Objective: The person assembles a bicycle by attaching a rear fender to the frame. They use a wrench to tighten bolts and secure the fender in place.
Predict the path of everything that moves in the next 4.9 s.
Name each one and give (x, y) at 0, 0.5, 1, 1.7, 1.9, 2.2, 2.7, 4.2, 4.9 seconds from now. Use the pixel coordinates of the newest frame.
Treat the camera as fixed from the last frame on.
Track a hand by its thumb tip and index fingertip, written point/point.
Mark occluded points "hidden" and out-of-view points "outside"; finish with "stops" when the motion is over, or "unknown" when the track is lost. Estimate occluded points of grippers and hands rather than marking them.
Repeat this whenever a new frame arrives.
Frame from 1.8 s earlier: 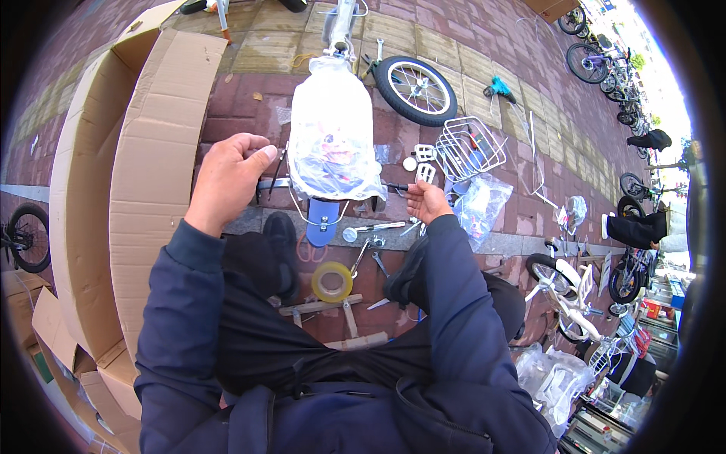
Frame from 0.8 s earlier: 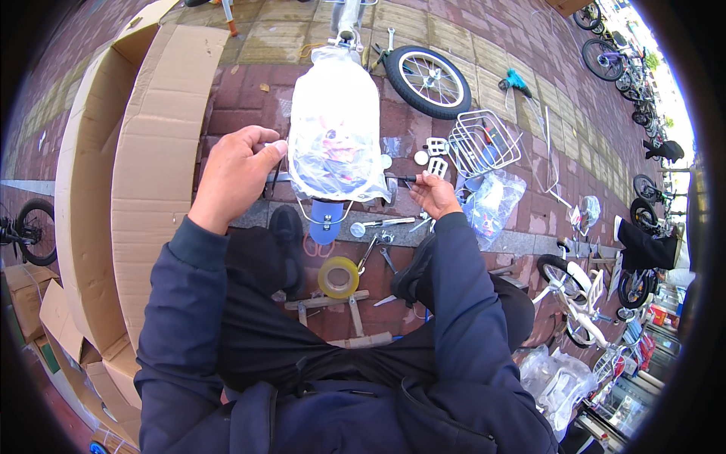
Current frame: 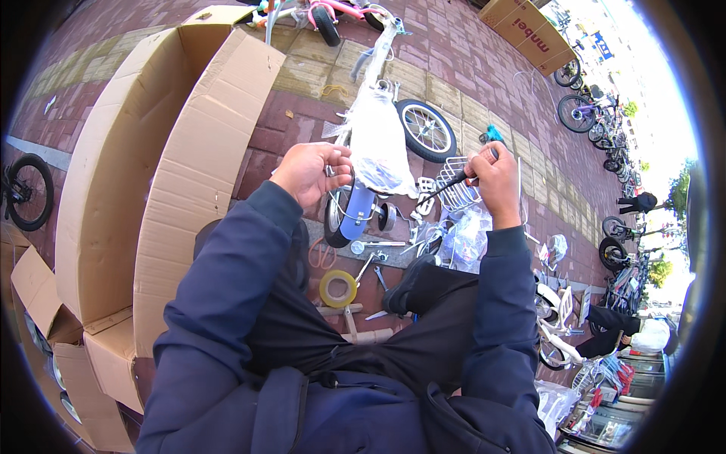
pink-handled screwdriver: (450, 183) (340, 214) (277, 174) (297, 135) (300, 137) (304, 138) (318, 165) (304, 185) (304, 251)
silver open-end wrench: (381, 278) hidden hidden (353, 277) (353, 277) (352, 278) hidden (322, 152) (308, 214)
left hand: (337, 151)/(349, 153) (347, 162)/(357, 179) (282, 146)/(282, 167) (304, 151)/(296, 175) (305, 152)/(300, 176) (310, 152)/(305, 175) (326, 149)/(321, 165) (311, 165)/(318, 171) (306, 226)/(305, 234)
right hand: (473, 156)/(478, 161) (349, 225)/(358, 193) (356, 283)/(356, 284) (360, 278)/(361, 279) (357, 278)/(358, 280) (345, 292)/(346, 291) (312, 314)/(314, 314) (340, 216)/(342, 217) (335, 269)/(343, 262)

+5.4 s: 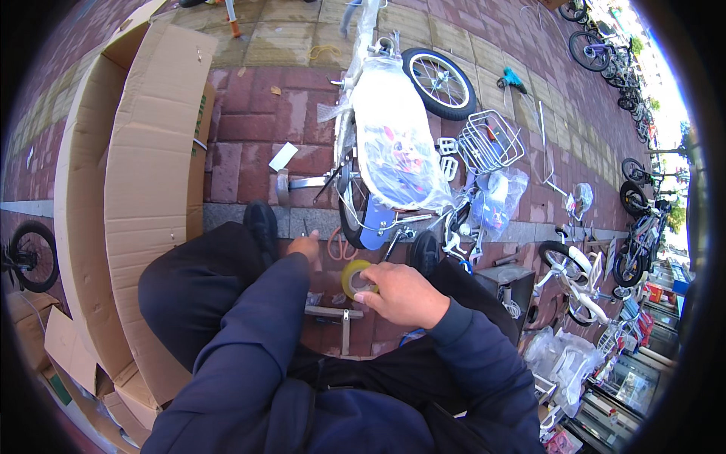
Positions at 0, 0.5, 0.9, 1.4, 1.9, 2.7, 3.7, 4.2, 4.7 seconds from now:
silver open-end wrench: (325, 203) (331, 197) (333, 188) hidden hidden (325, 188) (328, 183) (297, 186) (318, 164)
left hand: (313, 235)/(307, 245) (334, 202)/(332, 190) (334, 197)/(328, 176) (321, 201)/(320, 170) (332, 203)/(325, 178) (323, 191)/(331, 207) (331, 196)/(324, 192) (275, 180)/(273, 180) (308, 139)/(300, 144)
right hand: (360, 296)/(371, 283) (359, 300)/(368, 283) (372, 292)/(380, 274) (427, 201)/(449, 179) (394, 216)/(430, 164) (382, 214)/(419, 161) stops

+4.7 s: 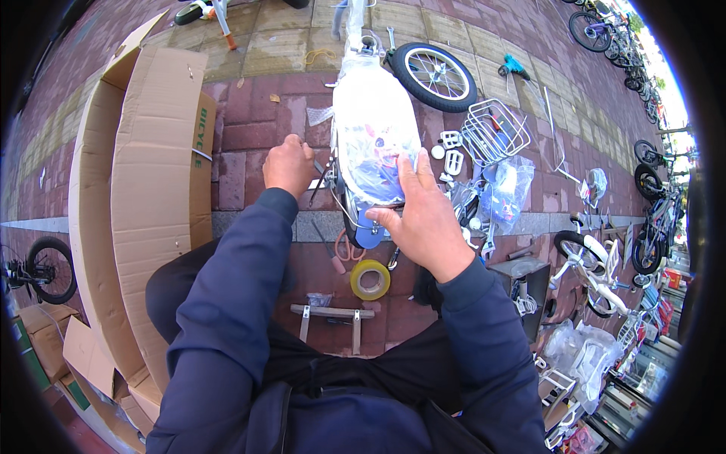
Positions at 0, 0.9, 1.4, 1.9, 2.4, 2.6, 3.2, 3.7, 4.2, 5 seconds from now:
pink-handled screwdriver: (331, 252) (331, 252) (331, 252) (331, 252) (331, 252) (331, 252) (331, 252) (331, 252) (331, 252) (274, 214)
silver open-end wrench: (316, 167) (320, 183) (316, 198) (323, 175) (326, 219) (344, 241) (344, 280) (340, 290) (335, 306) (347, 274)
left hand: (304, 144)/(297, 149) (320, 158)/(320, 167) (314, 197)/(322, 219) (330, 185)/(321, 200) (319, 211)/(319, 237) (299, 165)/(301, 176) (331, 175)/(331, 183) (314, 217)/(317, 222) (312, 248)/(308, 255) (274, 209)/(269, 213)
right hand: (374, 212)/(411, 155) (375, 223)/(409, 161) (375, 216)/(409, 157) (372, 211)/(410, 154) (340, 258)/(345, 213) (353, 259)/(359, 254) (360, 287)/(368, 284) (354, 300)/(357, 298) (358, 311)/(361, 309) (367, 285)/(376, 285)

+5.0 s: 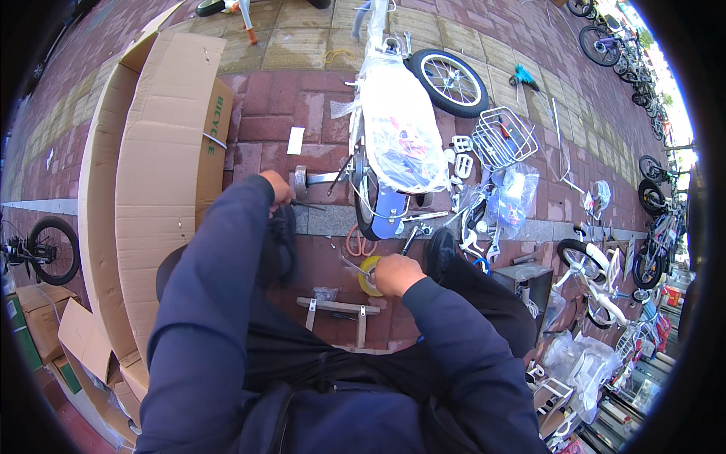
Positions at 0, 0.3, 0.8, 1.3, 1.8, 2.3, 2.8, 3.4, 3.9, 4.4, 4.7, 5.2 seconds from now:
pink-handled screwdriver: (290, 202) (282, 146) (287, 160) (290, 166) (294, 160) (296, 164) (295, 164) (295, 166) (294, 165) (295, 165) (295, 165) (294, 160)
silver open-end wrench: (356, 268) (342, 250) stops
left hand: (287, 200)/(282, 204) (275, 147)/(275, 150) (276, 175)/(284, 172) (273, 182)/(283, 175) (277, 175)/(281, 163) (278, 162)/(279, 170) (273, 159)/(276, 175) (269, 159)/(276, 170) (271, 160)/(274, 174) (270, 157)/(274, 167) stops
right hand: (377, 278)/(384, 279) (420, 268)/(429, 261) (394, 266)/(402, 250) (400, 268)/(407, 252) (390, 248)/(408, 227) (391, 244)/(412, 237) (392, 240)/(414, 242) (391, 240)/(414, 242) (392, 240)/(414, 245) (393, 239)/(414, 243) (392, 239)/(414, 243) (393, 239)/(412, 237)

